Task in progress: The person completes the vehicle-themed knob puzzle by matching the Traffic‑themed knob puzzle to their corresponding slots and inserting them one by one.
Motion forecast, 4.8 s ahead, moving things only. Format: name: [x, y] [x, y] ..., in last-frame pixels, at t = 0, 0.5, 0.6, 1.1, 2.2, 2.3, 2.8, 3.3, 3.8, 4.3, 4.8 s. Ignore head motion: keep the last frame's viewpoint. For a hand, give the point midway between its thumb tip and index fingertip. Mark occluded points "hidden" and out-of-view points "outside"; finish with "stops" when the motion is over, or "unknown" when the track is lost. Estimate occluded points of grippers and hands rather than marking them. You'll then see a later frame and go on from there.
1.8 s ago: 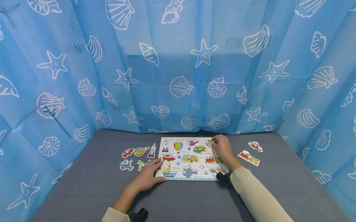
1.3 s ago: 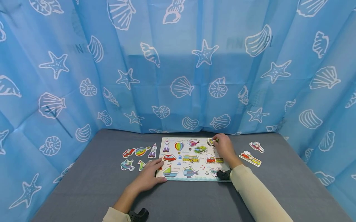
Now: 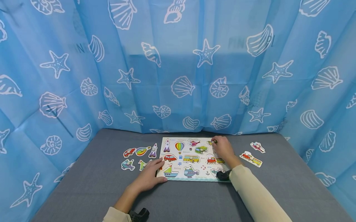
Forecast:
right hand: [216, 142] [216, 143] [216, 143] [220, 145] [236, 154] [237, 155] [244, 158] [250, 160] [253, 159] stops

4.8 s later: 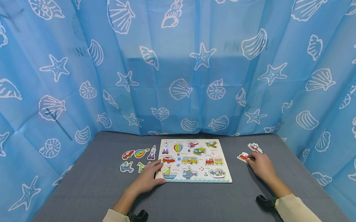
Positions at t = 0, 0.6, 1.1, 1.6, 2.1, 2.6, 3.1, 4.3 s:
red and yellow train puzzle piece: [246, 158] [242, 158] [236, 158] [229, 156] [222, 157] [217, 158] [213, 160] [212, 161]
right hand: [252, 160] [247, 160] [241, 159] [233, 157] [226, 157] [221, 158] [218, 160] [216, 162]

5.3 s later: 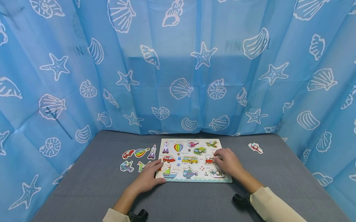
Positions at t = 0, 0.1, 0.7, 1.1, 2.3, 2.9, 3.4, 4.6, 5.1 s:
pink helicopter puzzle piece: [255, 148] [255, 148] [255, 148] [255, 148] [252, 146] [254, 147] [253, 148] [236, 150] [227, 150]
right hand: [217, 158] [218, 157] [228, 149] [234, 147] [254, 148] [260, 148] [258, 149] [241, 151] [232, 150]

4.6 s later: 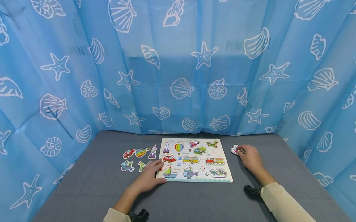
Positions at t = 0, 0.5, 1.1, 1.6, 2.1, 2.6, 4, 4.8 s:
pink helicopter puzzle piece: [237, 150] [228, 149] [218, 146] [210, 145] [205, 143] [199, 144] [193, 143] [193, 143]
right hand: [241, 151] [232, 150] [220, 147] [213, 145] [208, 143] [203, 143] [196, 143] [195, 143]

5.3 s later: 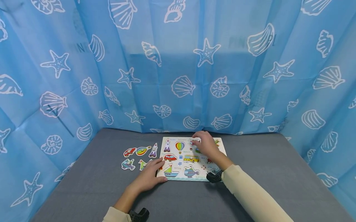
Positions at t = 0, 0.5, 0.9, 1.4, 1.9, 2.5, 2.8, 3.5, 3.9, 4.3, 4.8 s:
right hand: [196, 140] [208, 142] [218, 148] [225, 155] [227, 158] [228, 161] stops

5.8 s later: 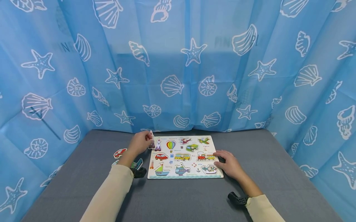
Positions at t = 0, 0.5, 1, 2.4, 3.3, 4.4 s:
white and purple rocket puzzle piece: [151, 141] [157, 142] [158, 143] stops
left hand: [155, 140] [161, 142] [162, 143] [161, 143] [156, 155] [140, 164]

